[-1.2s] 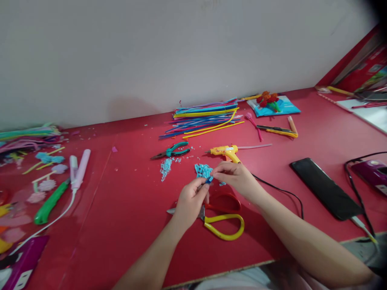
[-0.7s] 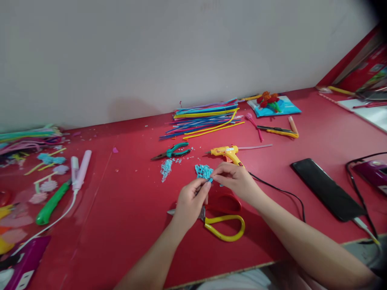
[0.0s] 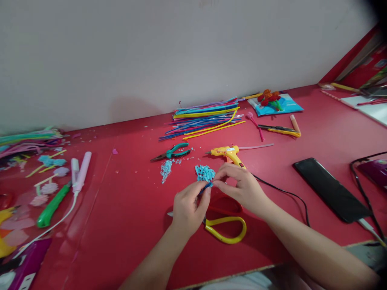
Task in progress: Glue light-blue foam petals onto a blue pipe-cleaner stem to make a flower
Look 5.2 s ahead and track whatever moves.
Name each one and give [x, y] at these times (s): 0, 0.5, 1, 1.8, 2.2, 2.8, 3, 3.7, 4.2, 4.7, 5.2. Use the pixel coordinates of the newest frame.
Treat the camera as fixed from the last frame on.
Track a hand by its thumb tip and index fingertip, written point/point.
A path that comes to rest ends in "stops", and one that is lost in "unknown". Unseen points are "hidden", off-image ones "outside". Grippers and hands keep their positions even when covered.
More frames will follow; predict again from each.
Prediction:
blue pipe-cleaner stem: [201, 193] [199, 195] [199, 195] [197, 197] [197, 197] [197, 197] [197, 197] [198, 194] [192, 202] [188, 206] [183, 200]
yellow hot glue gun: [228, 151] [228, 151] [228, 151] [228, 151] [228, 151] [228, 151] [228, 151] [228, 151] [227, 152] [237, 152] [228, 172]
light-blue foam petal: [210, 184] [210, 185] [210, 186] [210, 186] [210, 187] [210, 188] [210, 188] [201, 180] [199, 178] [192, 173] [188, 170]
left hand: [208, 190]/[210, 188] [206, 190]/[210, 192] [206, 191]/[209, 194] [206, 190]/[209, 194] [206, 191]/[210, 196] [206, 192]/[209, 197] [206, 191]/[209, 197] [199, 184]/[206, 188] [198, 182]/[205, 187] [189, 177]/[196, 183] [187, 174]/[192, 181]
right hand: [217, 181]/[216, 186] [216, 184]/[216, 188] [216, 186]/[216, 189] [218, 184]/[217, 187] [217, 184]/[217, 188] [216, 184]/[218, 188] [216, 184]/[217, 188] [229, 163]/[230, 168] [231, 163]/[236, 161] [238, 163]/[234, 166] [222, 179]/[222, 189]

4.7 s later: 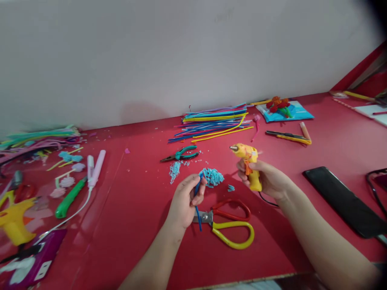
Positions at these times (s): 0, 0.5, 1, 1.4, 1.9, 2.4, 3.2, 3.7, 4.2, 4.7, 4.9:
blue pipe-cleaner stem: [197, 205] [192, 199] [192, 199] [192, 199] [193, 199] [193, 199] [192, 202] [196, 205] [201, 207] [210, 213] [214, 210]
yellow hot glue gun: [247, 155] [238, 174] [238, 174] [237, 174] [237, 175] [236, 175] [244, 155] stops
light-blue foam petal: [202, 174] [198, 171] [198, 171] [199, 171] [199, 171] [199, 171] [203, 174] [207, 176] [210, 179] [215, 182] [218, 182]
light-blue foam petal: [230, 189] [230, 189] [230, 189] [230, 189] [230, 189] [230, 189] [230, 189] [230, 189] [228, 183] [225, 185] [224, 185]
left hand: [199, 177]/[205, 184] [197, 175]/[201, 182] [197, 175]/[203, 182] [197, 175]/[203, 182] [198, 176]/[203, 183] [198, 176]/[203, 182] [203, 178]/[203, 181] [206, 179]/[208, 184] [210, 181]/[213, 186] [215, 185]/[218, 188] [218, 186]/[220, 187]
right hand: [248, 166]/[243, 170] [232, 182]/[231, 192] [229, 180]/[238, 195] [230, 180]/[240, 194] [229, 180]/[241, 194] [229, 182]/[233, 190] [242, 162]/[250, 168] [236, 187]/[231, 187] [233, 185]/[225, 182] [227, 181]/[227, 183] [225, 182]/[226, 184]

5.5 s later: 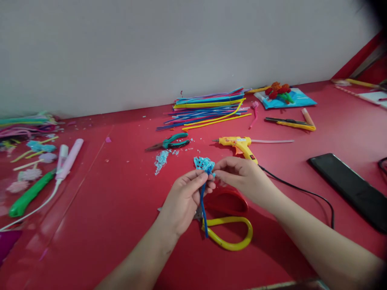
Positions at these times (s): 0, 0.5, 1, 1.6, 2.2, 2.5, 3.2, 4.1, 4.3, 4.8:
blue pipe-cleaner stem: [202, 203] [201, 205] [196, 207] [196, 209] stops
light-blue foam petal: [209, 170] [210, 172] [209, 173] [209, 174] stops
left hand: [210, 176]/[211, 176] [209, 177]/[213, 180] [210, 178]/[212, 180] [212, 180]/[210, 182] [212, 182]/[213, 185] stops
right hand: [216, 175]/[215, 177] [219, 168]/[222, 172] [218, 169]/[221, 173] [218, 175]/[219, 176] stops

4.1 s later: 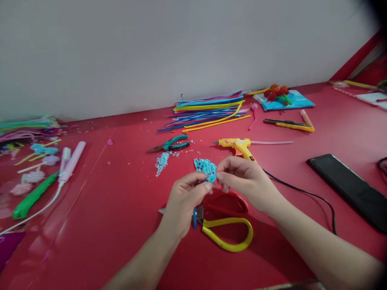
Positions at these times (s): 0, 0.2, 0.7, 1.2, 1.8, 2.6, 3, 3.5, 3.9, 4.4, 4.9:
blue pipe-cleaner stem: [195, 210] [195, 210] [195, 210] [196, 209] [185, 202] [178, 206] [181, 211] stops
yellow hot glue gun: [239, 144] [239, 144] [239, 144] [239, 144] [239, 133] [234, 163] [228, 166] stops
light-blue foam petal: [210, 179] [211, 178] [210, 178] [207, 172] [190, 160] [186, 163] [190, 168] stops
light-blue foam petal: [213, 178] [213, 177] [212, 177] [209, 172] [191, 158] [187, 162] [191, 166] stops
left hand: [211, 184]/[212, 186] [211, 183]/[212, 187] [210, 185]/[213, 186] [208, 177]/[211, 183] [191, 166]/[196, 172] [185, 171]/[189, 178] [188, 176]/[191, 182] stops
right hand: [217, 177]/[220, 180] [217, 176]/[219, 179] [217, 178]/[219, 179] [234, 152]/[240, 158] [243, 142]/[242, 147] [230, 177]/[227, 183] [230, 182]/[229, 190] [228, 181]/[231, 190] [227, 179]/[233, 191] [226, 181]/[238, 194] [227, 183]/[229, 186]

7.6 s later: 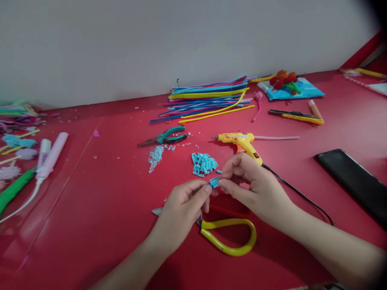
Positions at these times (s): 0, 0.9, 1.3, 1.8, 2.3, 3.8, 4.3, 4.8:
blue pipe-cleaner stem: [200, 199] [199, 199] [198, 199] [198, 200] [196, 198] [195, 198] [182, 227] [176, 216]
yellow hot glue gun: [241, 140] [241, 140] [241, 140] [241, 140] [241, 140] [241, 140] [240, 141] [247, 133]
light-blue foam petal: [214, 183] [213, 181] [214, 182] [214, 184] [213, 183] [214, 186] [200, 174] [188, 164]
left hand: [211, 186]/[209, 209] [209, 185]/[208, 206] [212, 187]/[208, 204] [216, 193]/[215, 200] [214, 189]/[213, 204] [214, 191]/[216, 206] [195, 183]/[200, 200] [185, 172]/[188, 186]
right hand: [223, 182]/[227, 178] [224, 184]/[223, 187] [224, 182]/[224, 186] [224, 185]/[222, 188] [227, 183]/[226, 185] [225, 187]/[226, 191] [241, 153]/[253, 153] [250, 155]/[246, 155]

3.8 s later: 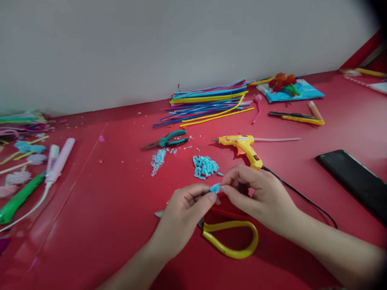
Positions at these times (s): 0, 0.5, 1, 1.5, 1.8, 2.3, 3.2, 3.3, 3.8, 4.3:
blue pipe-cleaner stem: [197, 200] [184, 228] [178, 218] [176, 212] stops
yellow hot glue gun: [241, 143] [241, 143] [246, 136] [247, 160] [247, 172] [246, 172] [246, 174] [245, 174] [244, 176] [248, 141]
light-blue foam petal: [215, 188] [201, 176] [190, 167] [185, 164] [187, 165] stops
left hand: [215, 194]/[218, 208] [196, 186]/[202, 202] [187, 175]/[190, 188] [183, 172]/[186, 184] [185, 173]/[189, 185] stops
right hand: [226, 189]/[227, 193] [242, 155]/[254, 155] [250, 157]/[246, 157] [240, 187]/[232, 187] [237, 183]/[231, 187] [236, 186]/[239, 194] [233, 188]/[226, 186] [232, 187]/[225, 187] [229, 192]/[223, 186] [239, 153]/[251, 164]

